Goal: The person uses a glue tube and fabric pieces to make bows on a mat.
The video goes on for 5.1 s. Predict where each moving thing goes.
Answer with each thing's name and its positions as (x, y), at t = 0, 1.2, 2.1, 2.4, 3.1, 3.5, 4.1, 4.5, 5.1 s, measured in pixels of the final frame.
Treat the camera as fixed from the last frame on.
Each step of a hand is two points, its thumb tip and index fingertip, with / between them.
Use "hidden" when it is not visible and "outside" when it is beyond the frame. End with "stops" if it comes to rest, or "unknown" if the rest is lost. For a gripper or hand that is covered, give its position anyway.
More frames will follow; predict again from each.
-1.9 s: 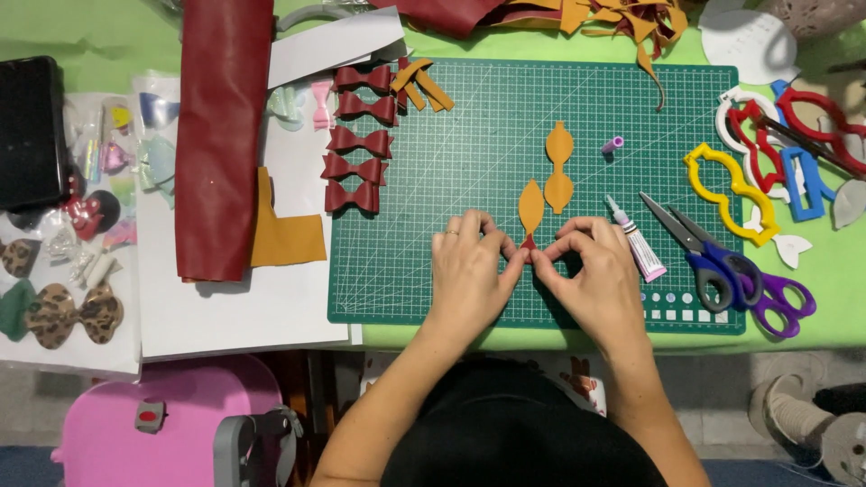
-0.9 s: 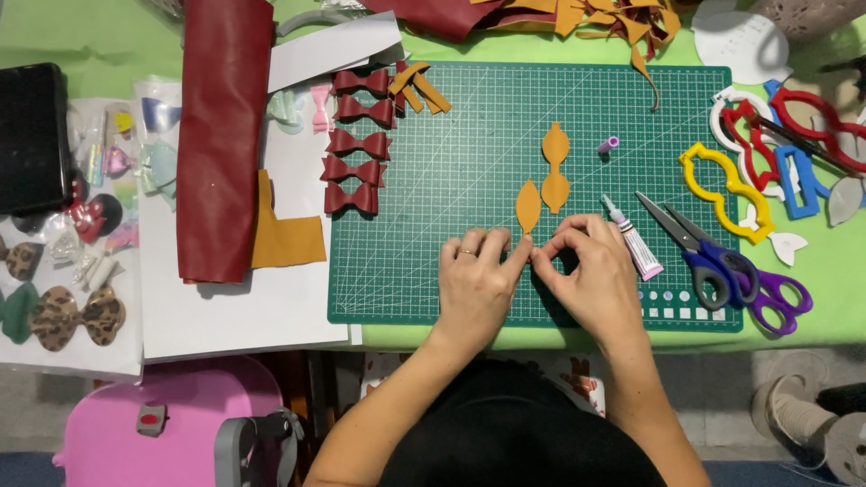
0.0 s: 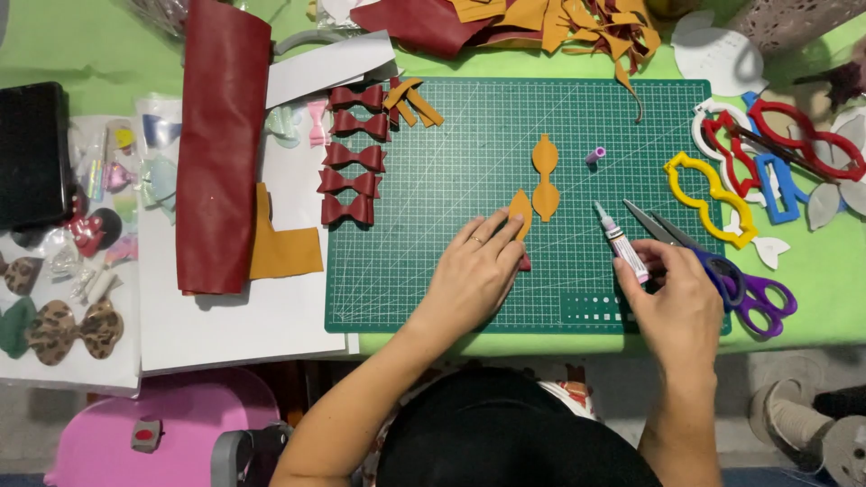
white and purple glue tube: (622, 245) (580, 167) (579, 167) (621, 178) (650, 242) stops
left hand: (520, 259)/(518, 252) (526, 255)/(525, 245) (526, 256)/(524, 244) (528, 261)/(524, 248) (526, 256)/(526, 242) (527, 255)/(526, 240) (528, 254)/(528, 240) (530, 251)/(526, 239) (527, 254)/(523, 213)
right hand: (622, 263)/(637, 250) (595, 151)/(601, 149) (594, 152)/(600, 152) (660, 178)/(668, 174) (533, 208)/(542, 198) (531, 208)/(541, 197) (530, 210)/(535, 193) (540, 212)/(537, 203) (545, 219)/(539, 214)

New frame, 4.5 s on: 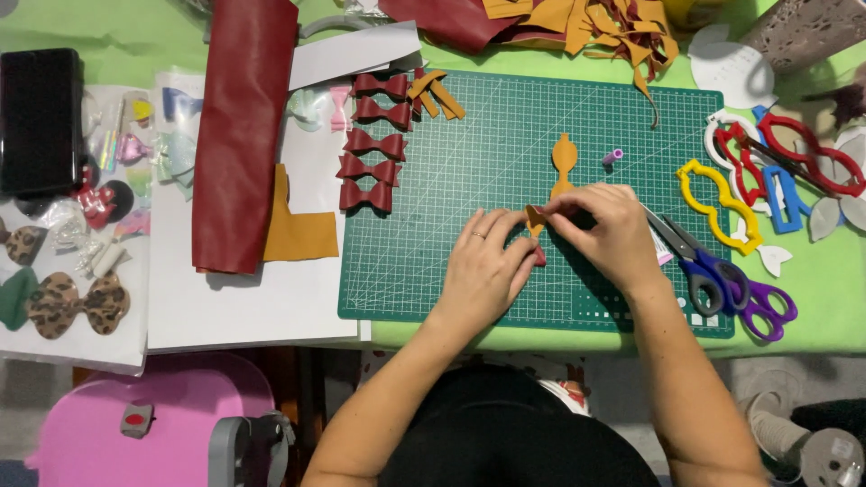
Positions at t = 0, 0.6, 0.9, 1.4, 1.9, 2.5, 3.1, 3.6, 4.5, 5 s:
red and mustard leather bow piece: (536, 233) (541, 242) (542, 243) (542, 244) (542, 245) (543, 245) (552, 244) (561, 243) (506, 248) (499, 251)
left hand: (536, 255)/(532, 243) (533, 258)/(532, 218) (534, 258)/(530, 220) (536, 259)/(531, 224) (534, 260)/(531, 224) (536, 259)/(535, 235) (547, 274)/(541, 234) (540, 263)/(539, 238) (498, 275)/(487, 237) (492, 279)/(484, 237)
right hand: (547, 217)/(546, 208) (551, 225)/(546, 219) (552, 226)/(547, 219) (553, 229)/(549, 225) (555, 233)/(549, 233) (563, 250)/(546, 243) (573, 248)/(554, 237) (562, 273)/(555, 251) (501, 279)/(489, 249) (544, 228)/(548, 196)

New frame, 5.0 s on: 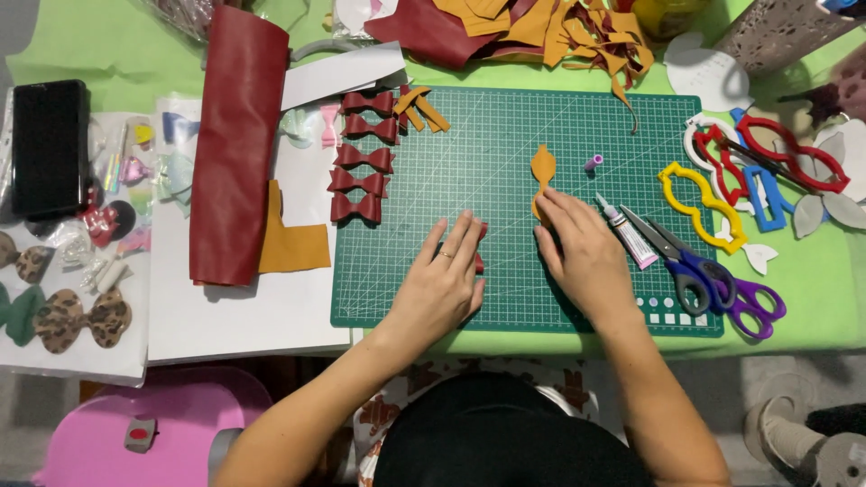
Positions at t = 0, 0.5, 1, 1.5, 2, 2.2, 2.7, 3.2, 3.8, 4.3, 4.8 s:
white and purple glue tube: (628, 233) (628, 233) (617, 232) (630, 241) (608, 240) (599, 239) (582, 242) (581, 243) (615, 224) stops
red and mustard leather bow piece: (479, 248) (480, 246) (478, 246) (470, 223) stops
red and mustard leather bow piece: (544, 185) (526, 227) (526, 227) (526, 227) (526, 227) (526, 219) (527, 219) (528, 219) (525, 221) (524, 221) (528, 232)
left hand: (484, 280)/(475, 239) (482, 279)/(473, 248) (483, 278)/(466, 263) (469, 249)/(471, 240) (518, 292)/(510, 250) (524, 293)/(528, 239) (510, 283)/(529, 242) (508, 277)/(528, 242) (510, 244)/(523, 243) (520, 244)/(524, 240) (524, 260)/(523, 254)
right hand: (533, 229)/(535, 198) (598, 250)/(614, 222) (621, 246)/(632, 232) (630, 265)/(635, 240) (636, 240)/(641, 225) (632, 229)/(629, 220) (598, 230)/(603, 226) (591, 232)/(598, 227) (650, 221)/(659, 223) (559, 241)/(547, 239) (546, 253)/(540, 249)

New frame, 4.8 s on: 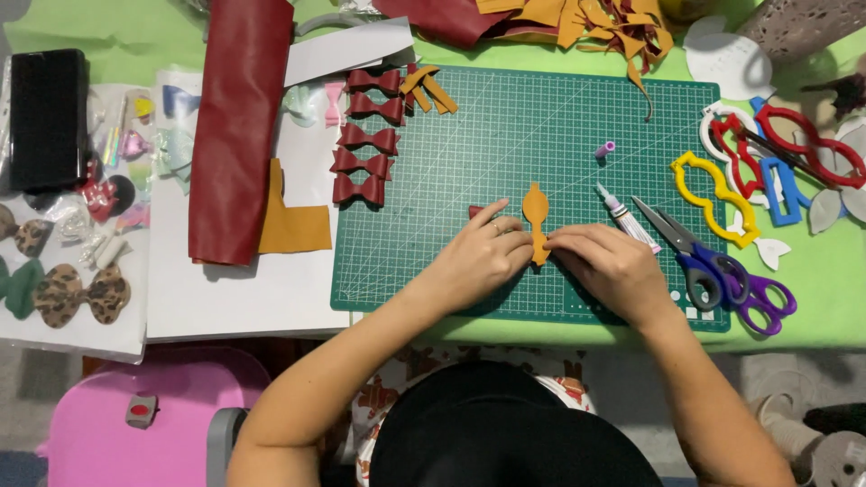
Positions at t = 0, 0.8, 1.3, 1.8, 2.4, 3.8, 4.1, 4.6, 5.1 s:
white and purple glue tube: (628, 221) (628, 221) (628, 221) (628, 221) (624, 226) (590, 171) (590, 172) (590, 173) (630, 181)
left hand: (532, 254)/(530, 249) (529, 247)/(516, 256) (525, 245)/(512, 256) (532, 239)/(537, 236) (533, 264)/(540, 231) (537, 277)/(542, 232) (537, 279)/(541, 232) (536, 278)/(541, 231) (541, 287)/(543, 231)
right hand: (555, 248)/(549, 243) (552, 247)/(557, 249) (547, 245)/(555, 249) (548, 246)/(555, 247) (615, 242)/(634, 224) (605, 162)/(616, 160) (603, 162)/(615, 160) (604, 163)/(619, 160) (656, 184)/(669, 182)

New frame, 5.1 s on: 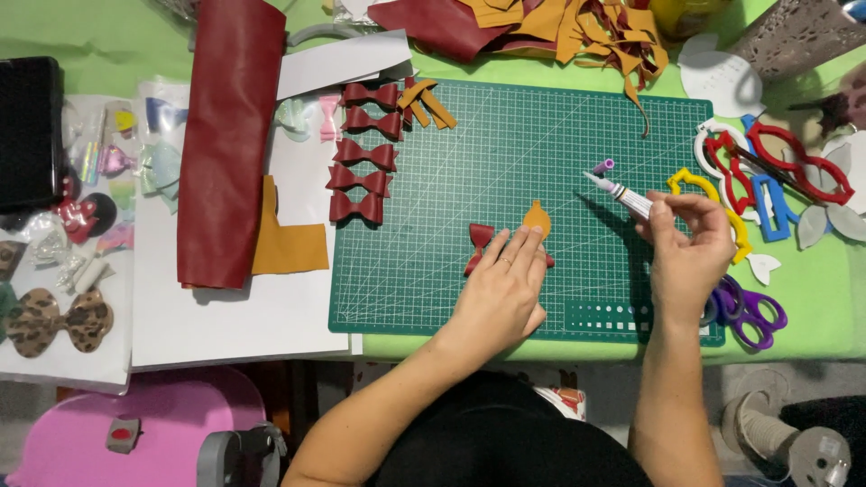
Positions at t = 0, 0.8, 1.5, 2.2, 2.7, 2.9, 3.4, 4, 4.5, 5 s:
red and mustard leather bow piece: (539, 235) (539, 230) (539, 231) (549, 247) stops
right hand: (656, 202)/(669, 200) (544, 233)/(551, 207) (546, 217)/(549, 205) (561, 229)/(561, 232) (563, 230)/(562, 236) (563, 232)/(563, 236) (562, 238)/(559, 239) (566, 241)/(561, 243) (576, 240)/(559, 245) (603, 258)/(591, 244)

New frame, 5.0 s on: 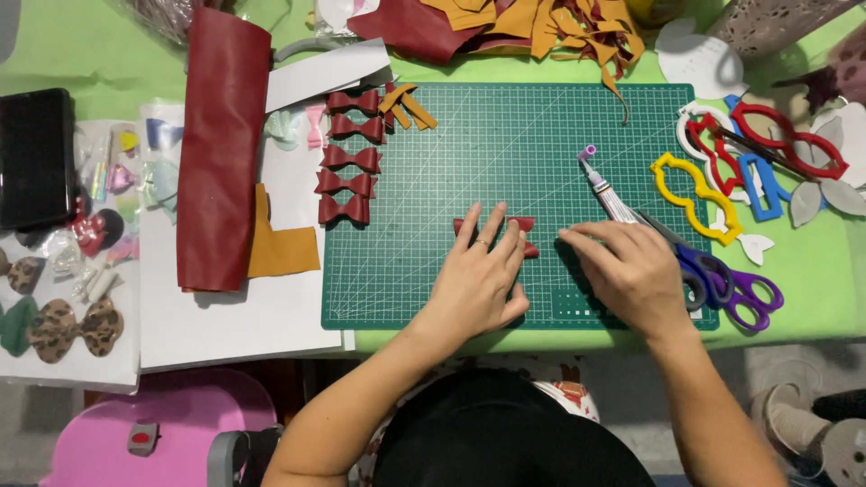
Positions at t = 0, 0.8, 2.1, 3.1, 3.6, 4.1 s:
white and purple glue tube: (608, 198) (608, 198) (608, 198) (608, 198) (608, 198) (578, 192)
red and mustard leather bow piece: (464, 231) (464, 231) (464, 231) (507, 235) stops
red and mustard leather bow piece: (525, 237) (524, 236) (476, 212) (429, 273) (504, 211) (501, 201)
left hand: (519, 290)/(523, 235) (520, 283)/(522, 235) (470, 225)/(471, 214) (428, 270)/(431, 264) (505, 213)/(500, 204) (457, 252)/(447, 217)
right hand: (577, 245)/(564, 232) (581, 234)/(584, 217) (552, 233)/(548, 223) (530, 210)/(520, 234) (520, 217)/(519, 187) (585, 201)/(600, 178)

